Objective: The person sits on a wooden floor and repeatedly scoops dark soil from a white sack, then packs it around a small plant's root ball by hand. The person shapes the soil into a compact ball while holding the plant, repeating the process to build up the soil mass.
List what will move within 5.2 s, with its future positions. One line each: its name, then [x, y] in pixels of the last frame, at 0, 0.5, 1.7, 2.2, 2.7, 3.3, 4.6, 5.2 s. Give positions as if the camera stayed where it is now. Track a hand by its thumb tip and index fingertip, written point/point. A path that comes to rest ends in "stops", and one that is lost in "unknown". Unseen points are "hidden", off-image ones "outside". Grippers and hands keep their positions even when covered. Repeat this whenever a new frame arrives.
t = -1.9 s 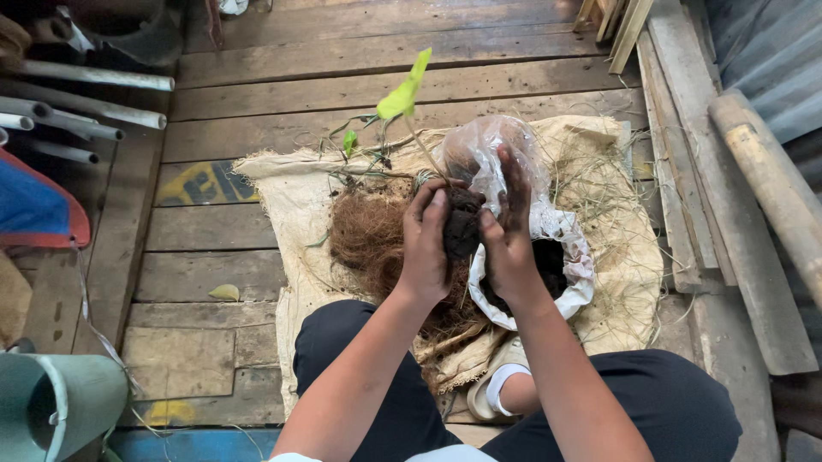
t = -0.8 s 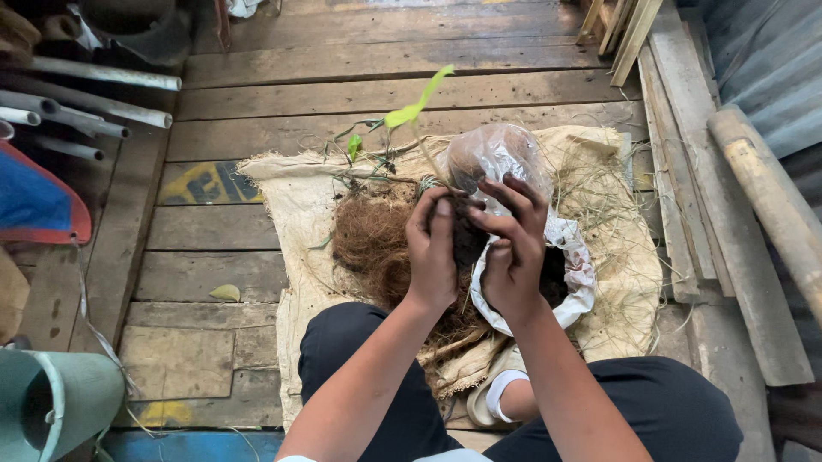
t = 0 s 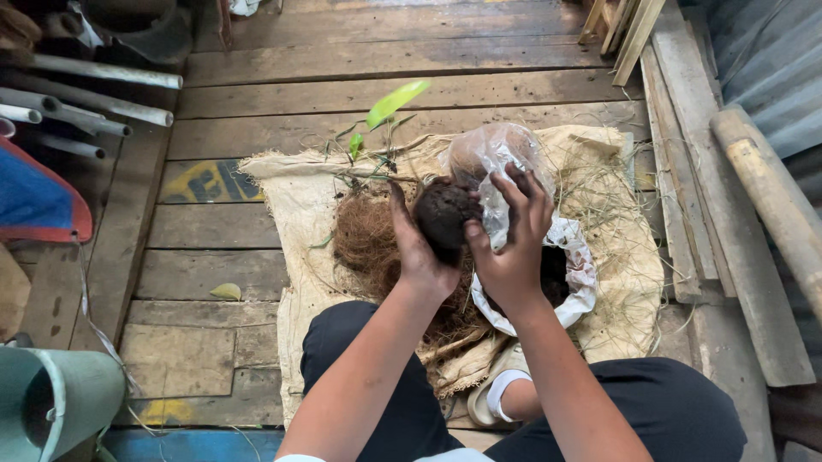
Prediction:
soil ball with green-leafed seedling: [446, 216] [418, 209] [412, 209] [418, 212] [412, 208] [419, 202] stops
left hand: [386, 186]/[449, 180] [354, 201]/[402, 185] [353, 196]/[398, 180] [360, 195]/[402, 183] [353, 196]/[399, 180] [353, 187]/[416, 163] [379, 179]/[429, 166] [381, 179]/[430, 166]
right hand: [469, 224]/[496, 180] [457, 277]/[461, 216] [434, 260]/[444, 215] [432, 265]/[445, 214] [418, 276]/[437, 215] [429, 260]/[440, 204] stops

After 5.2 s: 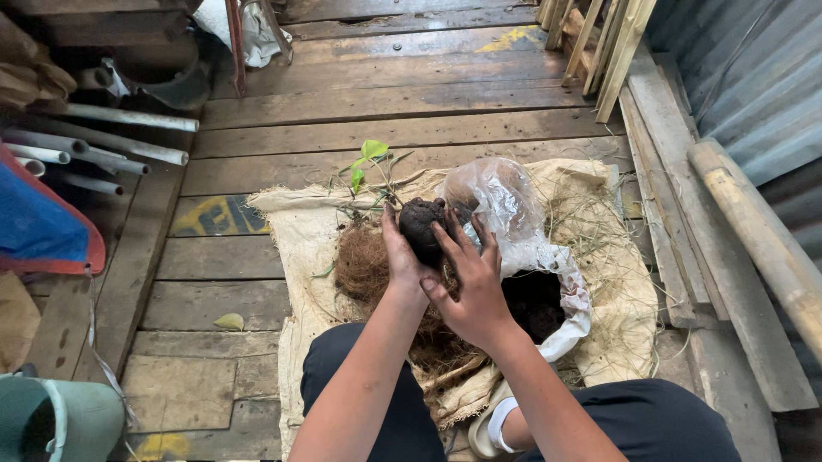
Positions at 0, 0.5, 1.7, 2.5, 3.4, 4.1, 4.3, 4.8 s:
soil ball with green-leafed seedling: [423, 228] [442, 224] [451, 232] [483, 254] [485, 262] stops
left hand: [383, 209]/[428, 197] [417, 201]/[443, 202] [434, 210]/[446, 210] [437, 233]/[440, 187] [452, 235]/[480, 236] [464, 238]/[486, 241] [480, 239]/[485, 242] [485, 248]/[489, 242]
right hand: [424, 278]/[436, 227] [446, 259]/[461, 211] [467, 251]/[467, 212] [468, 249]/[472, 235] [563, 244]/[532, 195] [511, 266]/[499, 213] [499, 287]/[493, 225] [528, 250]/[518, 203]

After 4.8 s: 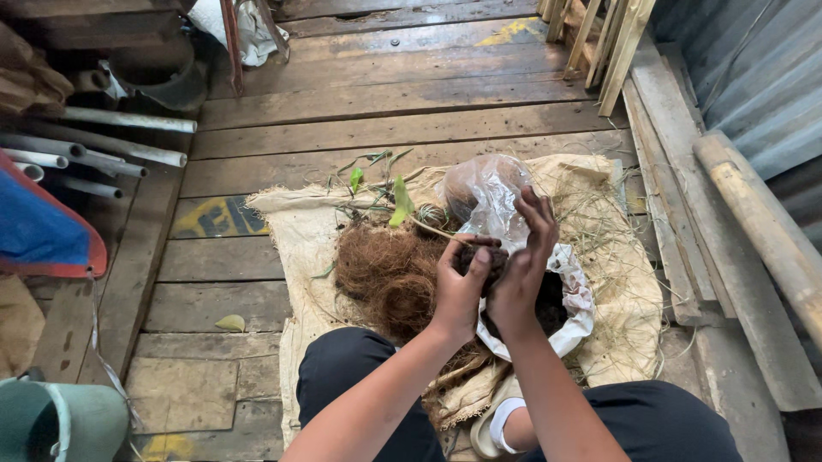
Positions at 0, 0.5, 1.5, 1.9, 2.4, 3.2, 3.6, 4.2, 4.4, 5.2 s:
soil ball with green-leafed seedling: [483, 264] [453, 252] [506, 246] [504, 247] [501, 247] [498, 246] [497, 247] [461, 247] [453, 254] [463, 271]
left hand: [484, 250]/[489, 243] [401, 231]/[431, 200] [460, 228]/[470, 207] [461, 229]/[471, 207] [462, 230]/[473, 209] [466, 232]/[479, 217] [465, 234]/[480, 219] [442, 241]/[472, 222] [416, 228]/[458, 230] [417, 255]/[440, 207]
right hand: [527, 253]/[517, 204] [441, 253]/[446, 230] [525, 215]/[511, 217] [520, 217]/[509, 217] [515, 217]/[506, 217] [511, 215]/[504, 215] [510, 217]/[503, 217] [473, 250]/[464, 224] [491, 258]/[472, 210] [501, 251]/[453, 223]

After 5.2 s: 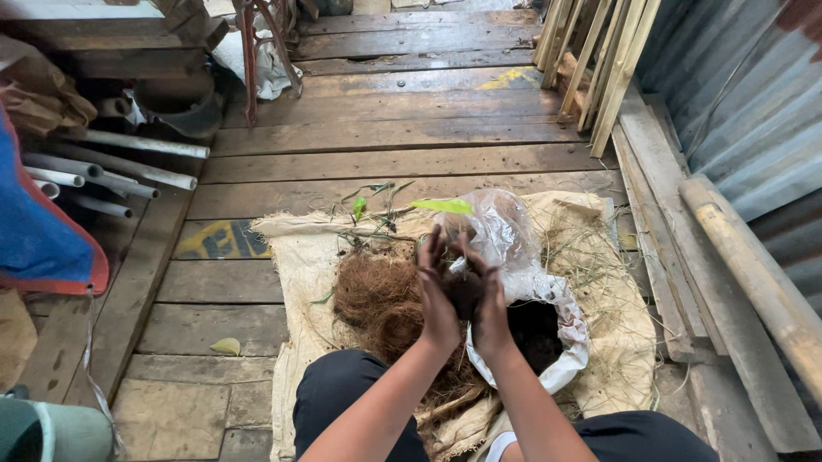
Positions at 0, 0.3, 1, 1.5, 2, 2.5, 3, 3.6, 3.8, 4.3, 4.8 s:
soil ball with green-leafed seedling: [462, 290] [464, 290] [456, 272] [492, 292] [487, 291] [483, 296] [504, 292] [495, 299] [493, 299] [500, 290] [486, 292]
left hand: [421, 273]/[442, 230] [396, 264]/[420, 229] [444, 245]/[440, 245] [485, 268]/[490, 269] [495, 279]/[492, 263] [470, 258]/[478, 271] [498, 285]/[500, 273] [494, 270]/[497, 275] [494, 267]/[495, 278] [505, 274]/[502, 263] [467, 267]/[496, 269]
right hand: [498, 271]/[454, 246] [440, 290]/[448, 276] [505, 268]/[478, 239] [564, 262]/[533, 233] [569, 257]/[535, 233] [554, 274]/[531, 247] [594, 257]/[562, 240] [556, 249]/[525, 237] [551, 250]/[520, 239] [582, 250]/[550, 236] [561, 250]/[527, 233]

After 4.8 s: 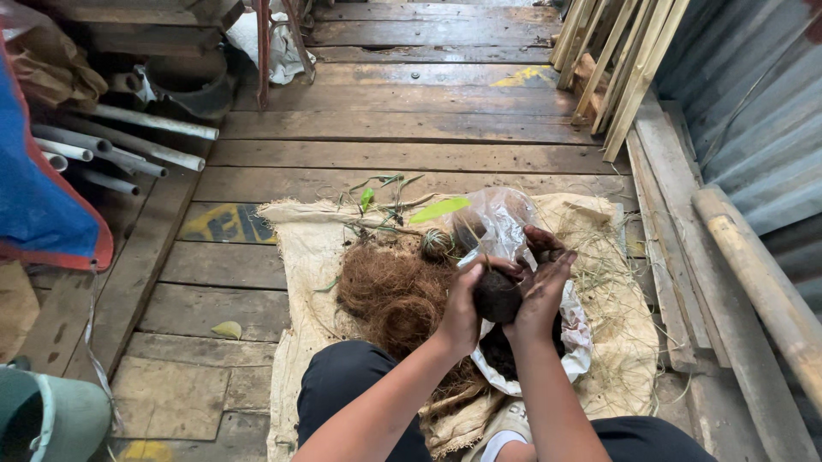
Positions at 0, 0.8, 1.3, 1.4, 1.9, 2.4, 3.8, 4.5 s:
soil ball with green-leafed seedling: [497, 295] [509, 305] [511, 305] [512, 305] [509, 312] [507, 311] [478, 290] [466, 270]
left hand: [480, 269]/[509, 273] [508, 293]/[516, 290] [512, 301]/[520, 296] [511, 303]/[519, 298] [507, 302]/[516, 301] [512, 311]/[517, 301] [451, 258]/[479, 275] [444, 251]/[462, 246]
right hand: [576, 258]/[542, 238] [576, 254]/[545, 241] [573, 258]/[540, 246] [574, 259]/[541, 247] [576, 264]/[540, 249] [576, 267]/[540, 253] [510, 318]/[492, 255] [534, 327]/[539, 326]

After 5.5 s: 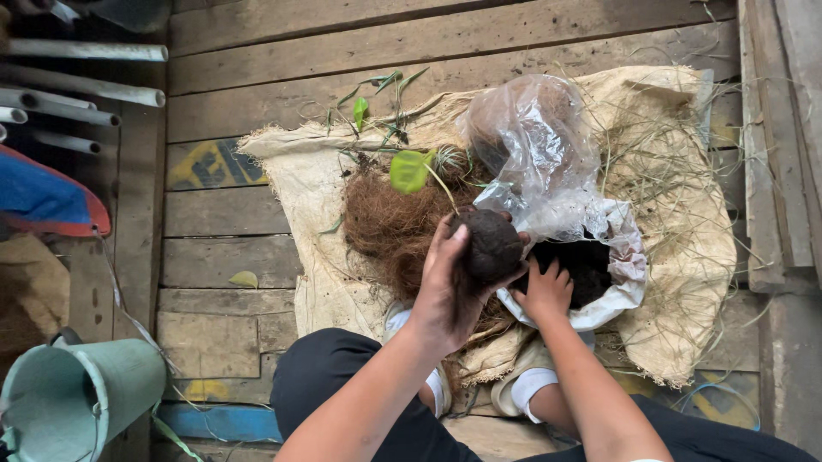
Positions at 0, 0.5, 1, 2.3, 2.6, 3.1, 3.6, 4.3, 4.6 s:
soil ball with green-leafed seedling: [488, 245] [468, 249] [472, 247] [484, 248] [481, 245] [481, 241] [477, 237] [473, 231] [481, 244]
handful of dark soil: hidden hidden hidden [546, 287] [548, 284] [546, 277] [544, 270] [555, 250] [522, 269]
left hand: [458, 229]/[468, 209] [428, 221]/[475, 219] [437, 215]/[481, 223] [455, 214]/[486, 216] [451, 213]/[482, 213] [453, 208]/[482, 211] [446, 206]/[477, 208] [442, 210]/[466, 203] [449, 213]/[483, 216]
right hand: [512, 293]/[532, 253] [522, 298]/[532, 268] [545, 270]/[555, 257] [557, 261]/[541, 273] [558, 260]/[546, 266] [571, 252]/[563, 252] [544, 255]/[537, 259] [549, 248]/[551, 227] [488, 267]/[501, 253]

